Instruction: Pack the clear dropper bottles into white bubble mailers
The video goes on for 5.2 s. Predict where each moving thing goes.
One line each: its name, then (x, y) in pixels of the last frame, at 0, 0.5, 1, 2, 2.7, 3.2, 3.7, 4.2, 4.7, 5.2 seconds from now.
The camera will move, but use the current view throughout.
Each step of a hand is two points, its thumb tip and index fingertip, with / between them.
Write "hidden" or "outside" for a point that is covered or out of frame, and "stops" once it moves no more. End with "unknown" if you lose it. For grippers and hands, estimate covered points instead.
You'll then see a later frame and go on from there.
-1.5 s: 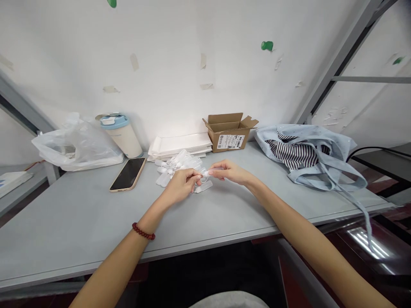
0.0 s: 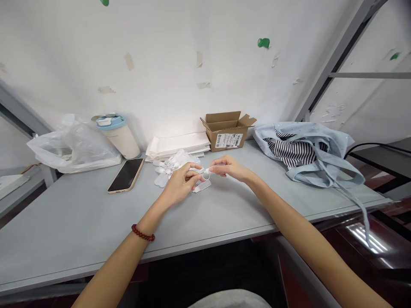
white bubble mailer: (179, 143) (179, 143) (179, 143) (179, 143) (179, 143) (179, 143) (179, 143) (171, 143) (172, 143) (170, 133)
left hand: (203, 176)/(202, 171) (203, 179)/(203, 170) (205, 179)/(202, 173) (207, 180)/(203, 186) (202, 176)/(200, 181) (188, 180)/(190, 181) (208, 190)/(211, 193) (198, 192)/(204, 191) stops
right hand: (207, 170)/(208, 173) (206, 174)/(208, 176) (209, 169)/(209, 172) (204, 176)/(205, 178) (201, 174)/(202, 174) (197, 145)/(196, 139) (187, 148)/(186, 143) (186, 149)/(185, 145) (187, 149)/(187, 145) (186, 144)/(186, 143)

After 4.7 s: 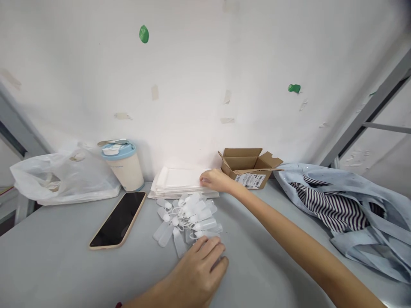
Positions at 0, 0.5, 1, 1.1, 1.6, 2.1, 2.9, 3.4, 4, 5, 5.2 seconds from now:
white bubble mailer: (183, 178) (185, 170) (260, 219) (266, 216) (267, 232) (269, 247) (270, 233) (268, 247) (270, 228) (267, 247) (266, 248)
clear dropper bottle: hidden hidden hidden hidden hidden hidden (208, 255) (225, 246) (240, 226) hidden hidden
left hand: (217, 267)/(226, 265) (217, 266)/(226, 263) (213, 260)/(225, 258) (213, 256)/(225, 257) (221, 261)/(229, 257) (232, 268)/(235, 261) (202, 254)/(202, 257) (211, 253)/(217, 241) (200, 263)/(199, 269) unknown
right hand: (200, 186)/(199, 181) (204, 187)/(203, 185) (273, 242)/(269, 227) (261, 260)/(247, 214) (259, 249)/(243, 212) (269, 269)/(239, 234) (269, 246)/(251, 217) (267, 263)/(242, 233) (268, 237)/(255, 213) (266, 258)/(244, 233) (267, 262)/(245, 236)

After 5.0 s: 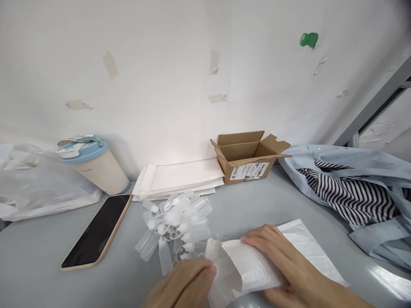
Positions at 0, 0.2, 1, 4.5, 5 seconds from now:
white bubble mailer: (273, 263) (272, 263) (273, 259) (277, 266) (280, 267)
right hand: (272, 273)/(243, 245) (273, 278)/(244, 249) (273, 267)/(249, 242) (269, 285)/(244, 257) unknown

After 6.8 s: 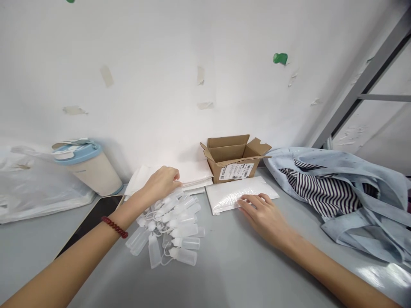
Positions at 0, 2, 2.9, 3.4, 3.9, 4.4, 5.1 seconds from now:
white bubble mailer: (172, 177) (242, 253) (249, 240) (248, 248) (248, 248) (250, 243) (250, 245)
clear dropper bottle: hidden hidden hidden hidden hidden (156, 231) (205, 258)
left hand: (182, 182)/(177, 181) (195, 262)/(197, 274) (168, 253)/(176, 246) unknown
right hand: (247, 205)/(238, 204) (222, 288)/(218, 238) (239, 258)/(221, 222) (237, 268)/(220, 235) (235, 270)/(222, 234) (246, 257)/(226, 229) (242, 260)/(224, 230)

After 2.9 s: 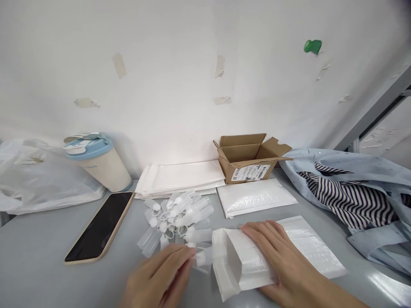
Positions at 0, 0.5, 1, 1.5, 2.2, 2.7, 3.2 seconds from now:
white bubble mailer: (276, 255) (275, 264) (276, 265) (278, 260) (278, 261) (281, 270) (282, 264)
clear dropper bottle: hidden hidden hidden (170, 235) (225, 269) hidden hidden
right hand: (257, 268)/(238, 229) (255, 280)/(237, 243) (255, 283)/(240, 242) (267, 269)/(246, 238) (261, 271)/(242, 238) outside/(237, 257) (260, 277)/(246, 243)

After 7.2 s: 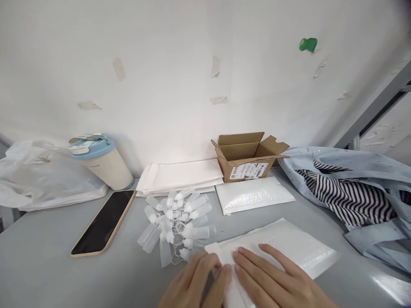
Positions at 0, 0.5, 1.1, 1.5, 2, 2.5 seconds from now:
white bubble mailer: (268, 260) (279, 218) (264, 194) (261, 194) stops
white bubble mailer: (180, 175) (180, 175) (180, 175) (180, 175) (180, 172) (211, 220)
right hand: (265, 295)/(236, 277) (274, 242)/(255, 235) (286, 211)/(262, 204) (278, 211)/(257, 208) (259, 217)/(247, 213) (266, 238)/(248, 220)

